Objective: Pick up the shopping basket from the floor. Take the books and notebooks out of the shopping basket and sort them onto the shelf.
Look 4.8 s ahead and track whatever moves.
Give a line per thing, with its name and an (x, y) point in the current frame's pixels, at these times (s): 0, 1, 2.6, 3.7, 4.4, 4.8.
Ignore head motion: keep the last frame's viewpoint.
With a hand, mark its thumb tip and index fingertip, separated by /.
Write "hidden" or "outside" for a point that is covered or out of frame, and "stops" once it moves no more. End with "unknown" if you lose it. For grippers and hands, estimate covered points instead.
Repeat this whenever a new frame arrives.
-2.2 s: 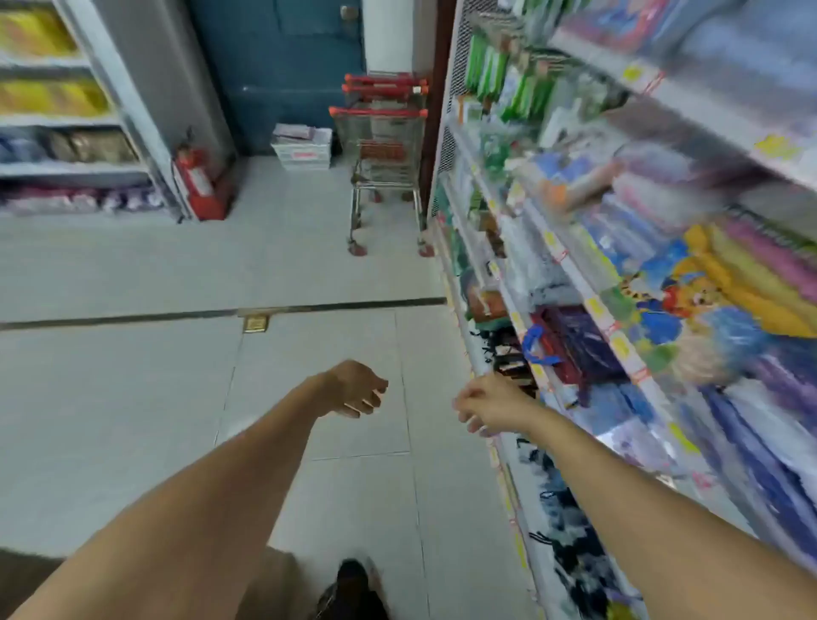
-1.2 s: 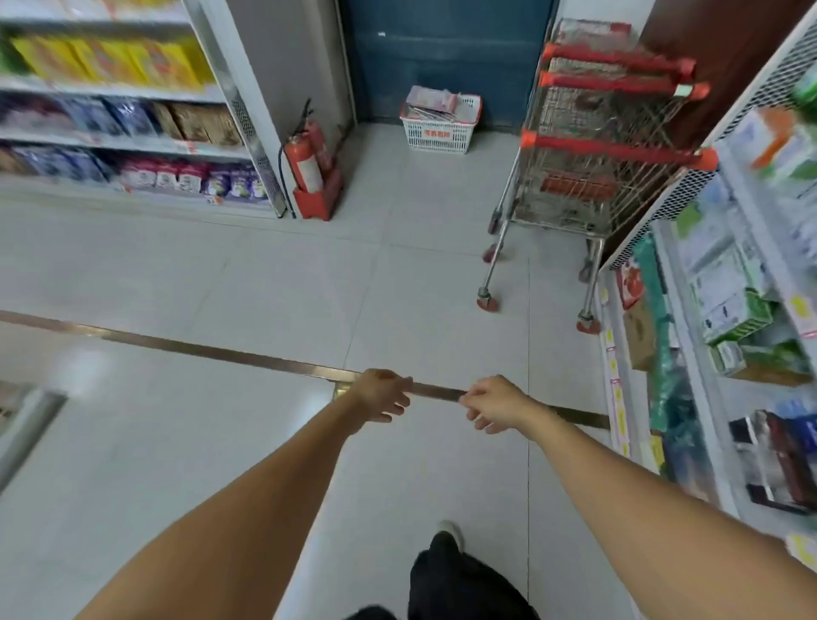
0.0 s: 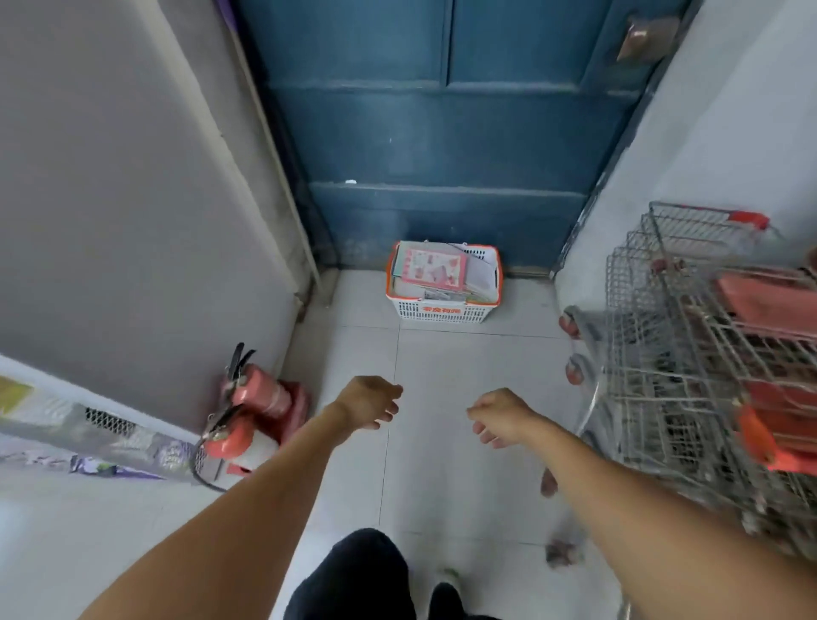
white shopping basket with orange rim: (444, 286) (444, 286) (465, 305) outside outside hidden
pink cartoon notebook: (433, 267) (433, 267) (454, 279) outside outside hidden
white notebook with purple wizard drawings: (479, 272) (479, 272) (507, 309) outside hidden hidden
pale green notebook with man in dark coat: hidden (413, 223) (484, 221) outside hidden hidden
left hand: (396, 395)/(396, 402) (413, 247)/(408, 254) (472, 225)/(460, 234) outside unknown
right hand: (468, 412)/(471, 420) (472, 262)/(474, 267) (507, 329)/(508, 338) outside unknown

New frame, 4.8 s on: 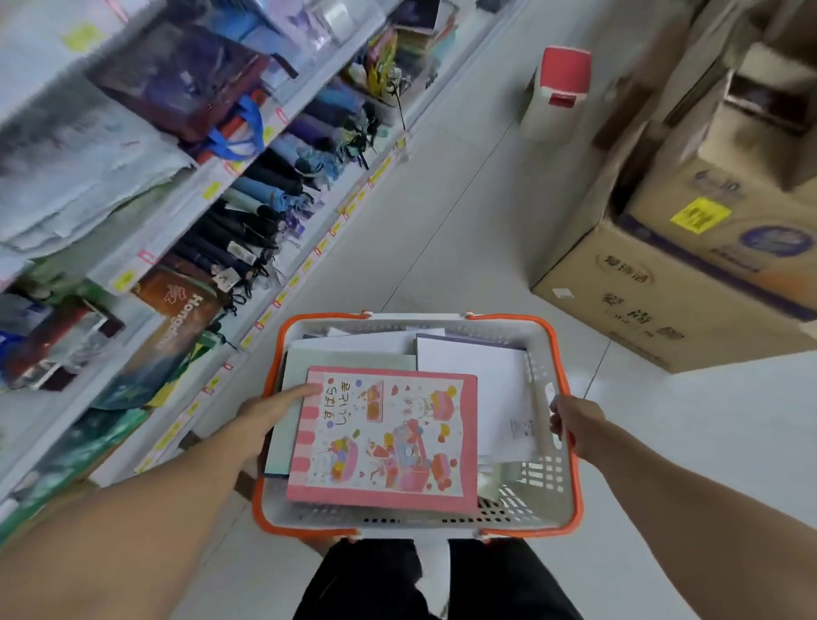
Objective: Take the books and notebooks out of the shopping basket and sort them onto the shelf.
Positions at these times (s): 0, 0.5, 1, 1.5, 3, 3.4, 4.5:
white shopping basket with orange rim: (417, 426) (476, 115) outside outside (489, 52) (491, 76) outside
pink cartoon notebook: (384, 438) (437, 196) (461, 71) (471, 27) (496, 92) (497, 116) (453, 94)
white notebook with purple wizard drawings: (495, 394) (523, 133) (524, 7) outside (473, 51) (475, 75) (492, 78)
pale green notebook with man in dark coat: (325, 366) (391, 127) (416, 15) outside (476, 104) (481, 129) (508, 89)
left hand: (322, 389)/(306, 403) (389, 149)/(371, 184) (416, 36)/(402, 77) (425, 10)/(417, 57) (479, 104)/(482, 127) (478, 126)/(475, 152) (483, 77)/(474, 109)
right hand: (555, 415)/(551, 418) (558, 174)/(559, 172) (557, 44)/(557, 44) outside (484, 49)/(480, 46) (478, 74)/(480, 75) (455, 73)/(452, 84)

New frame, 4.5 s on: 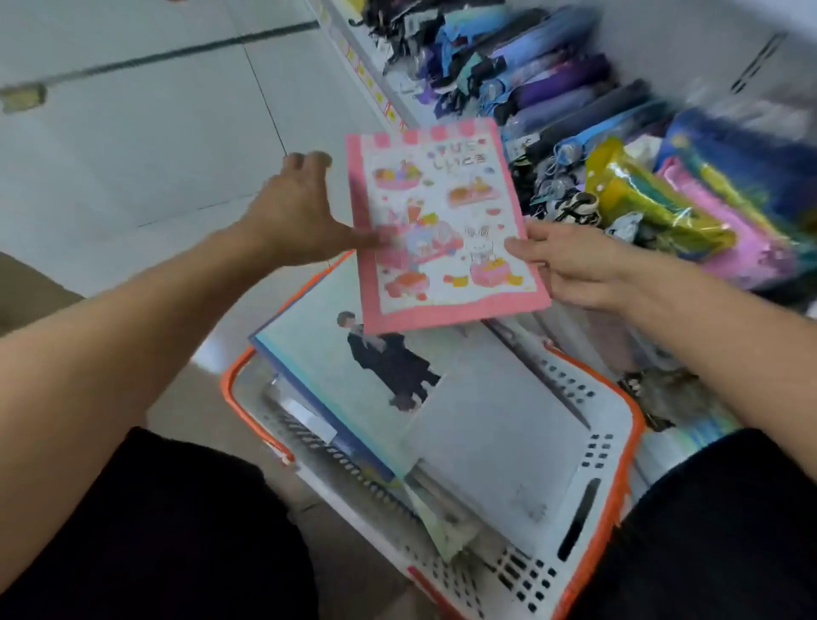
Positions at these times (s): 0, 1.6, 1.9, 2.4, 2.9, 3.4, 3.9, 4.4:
pink cartoon notebook: (446, 225) outside outside hidden hidden hidden hidden hidden
white notebook with purple wizard drawings: (498, 441) (539, 230) (584, 16) outside outside outside outside outside
left hand: (401, 237)/(333, 181) (502, 50)/(563, 61) outside outside outside outside outside (381, 334)/(341, 373)
right hand: (501, 246)/(480, 241) outside outside outside outside outside outside (428, 391)/(468, 324)

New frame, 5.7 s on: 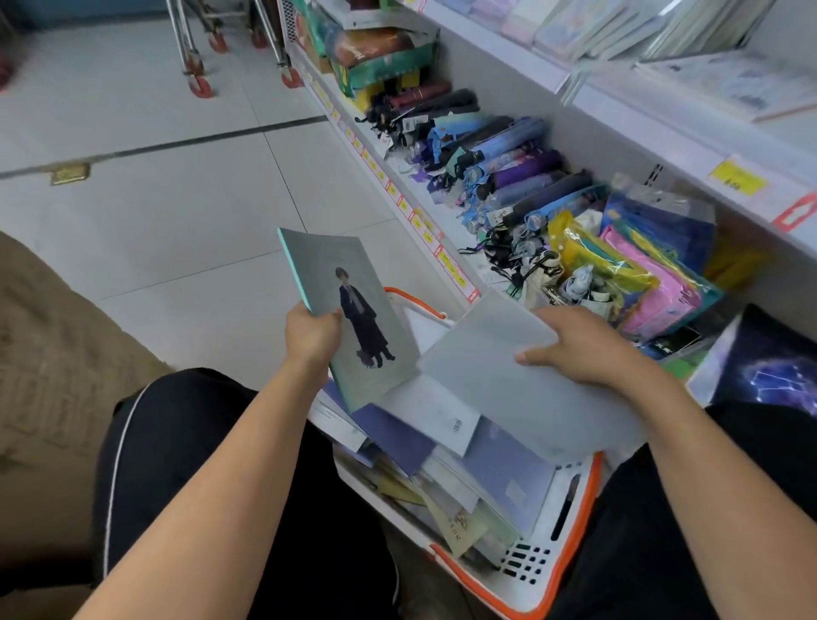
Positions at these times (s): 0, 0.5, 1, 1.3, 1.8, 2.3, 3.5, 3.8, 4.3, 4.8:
pale green notebook with man in dark coat: (354, 317) (453, 163) hidden hidden hidden hidden hidden hidden hidden hidden
plain pale grey notebook: (530, 377) (517, 266) outside outside (800, 31) (789, 39) (729, 69) stops
white notebook with small birds: (431, 396) (431, 396) (431, 396) hidden hidden hidden (419, 373) (447, 263) (366, 268) (371, 292)
lavender notebook with clouds: (504, 473) (504, 473) (504, 473) (504, 473) (504, 473) (504, 473) (504, 473) (504, 473) (490, 427) (490, 431)
left hand: (339, 312)/(339, 298) (422, 204)/(485, 217) outside (716, 17)/(677, 9) (680, 63)/(670, 58) (668, 74)/(640, 59) (387, 360)/(365, 376) (410, 278)/(402, 302) (361, 290)/(361, 283) (362, 312)/(360, 306)
right hand: (516, 357)/(513, 336) (427, 214)/(454, 228) (722, 65)/(693, 50) outside (757, 90)/(784, 98) (731, 100)/(754, 111) (465, 375)/(473, 366) (487, 292)/(476, 279) (475, 410)/(499, 344) (478, 406)/(498, 365)

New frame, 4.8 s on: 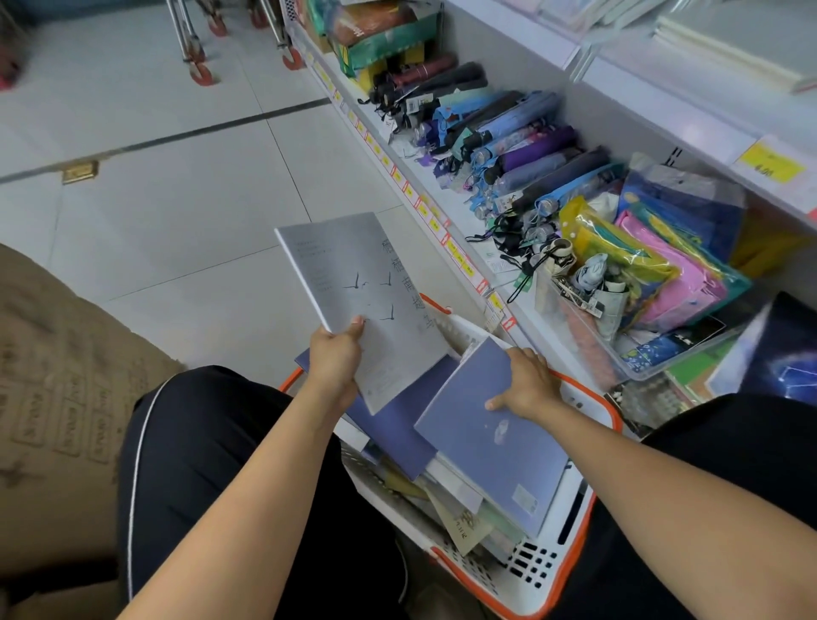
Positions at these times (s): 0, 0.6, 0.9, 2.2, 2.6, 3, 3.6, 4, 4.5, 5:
white notebook with small birds: (364, 300) (418, 186) (461, 292) hidden hidden hidden hidden hidden hidden hidden
lavender notebook with clouds: (495, 435) (502, 253) (617, 128) outside outside (692, 4) stops
dark purple floral notebook: (402, 415) (402, 415) (402, 415) hidden hidden (397, 385) (416, 352) (431, 330) (345, 314) (429, 258)
white notebook with small blue flower: hidden (507, 447) (507, 447) (507, 447) (507, 447) (507, 447) (507, 447) (507, 447) (485, 444) (470, 217)
left hand: (359, 317)/(358, 310) (436, 215)/(473, 223) (488, 181)/(496, 170) (711, 16)/(687, 18) outside (414, 314)/(416, 317) (389, 368)/(342, 365) (396, 336)/(392, 337) (321, 322)/(321, 321) (427, 272)/(427, 254)
right hand: (484, 407)/(505, 363) (424, 186)/(453, 198) (561, 97)/(564, 106) (805, 74)/outside outside (442, 360)/(462, 339) (462, 349)/(464, 344) (481, 340)/(477, 338) (488, 428)/(505, 400) (467, 256)/(473, 230)

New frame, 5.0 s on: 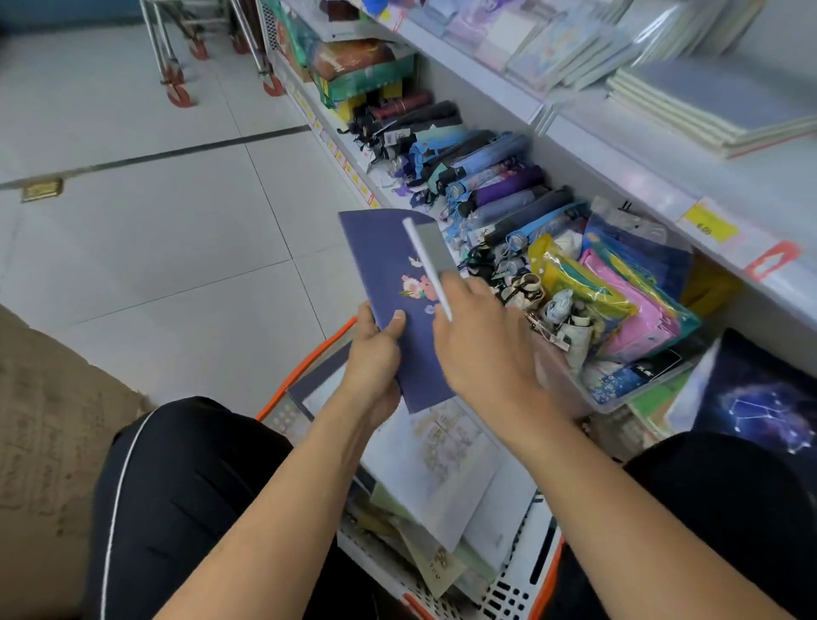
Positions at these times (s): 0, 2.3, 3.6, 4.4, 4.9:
white notebook with small blue flower: (440, 271) (712, 106) (718, 114) (720, 104) (720, 104)
left hand: (401, 314)/(401, 296) (654, 92)/(617, 63) (632, 101)/(652, 94) (552, 154)/(567, 132) (396, 425)/(389, 430)
right hand: (439, 302)/(445, 276) (725, 145)/(741, 141) (722, 141)/(733, 169) (638, 191)/(652, 203) (444, 472)/(475, 414)

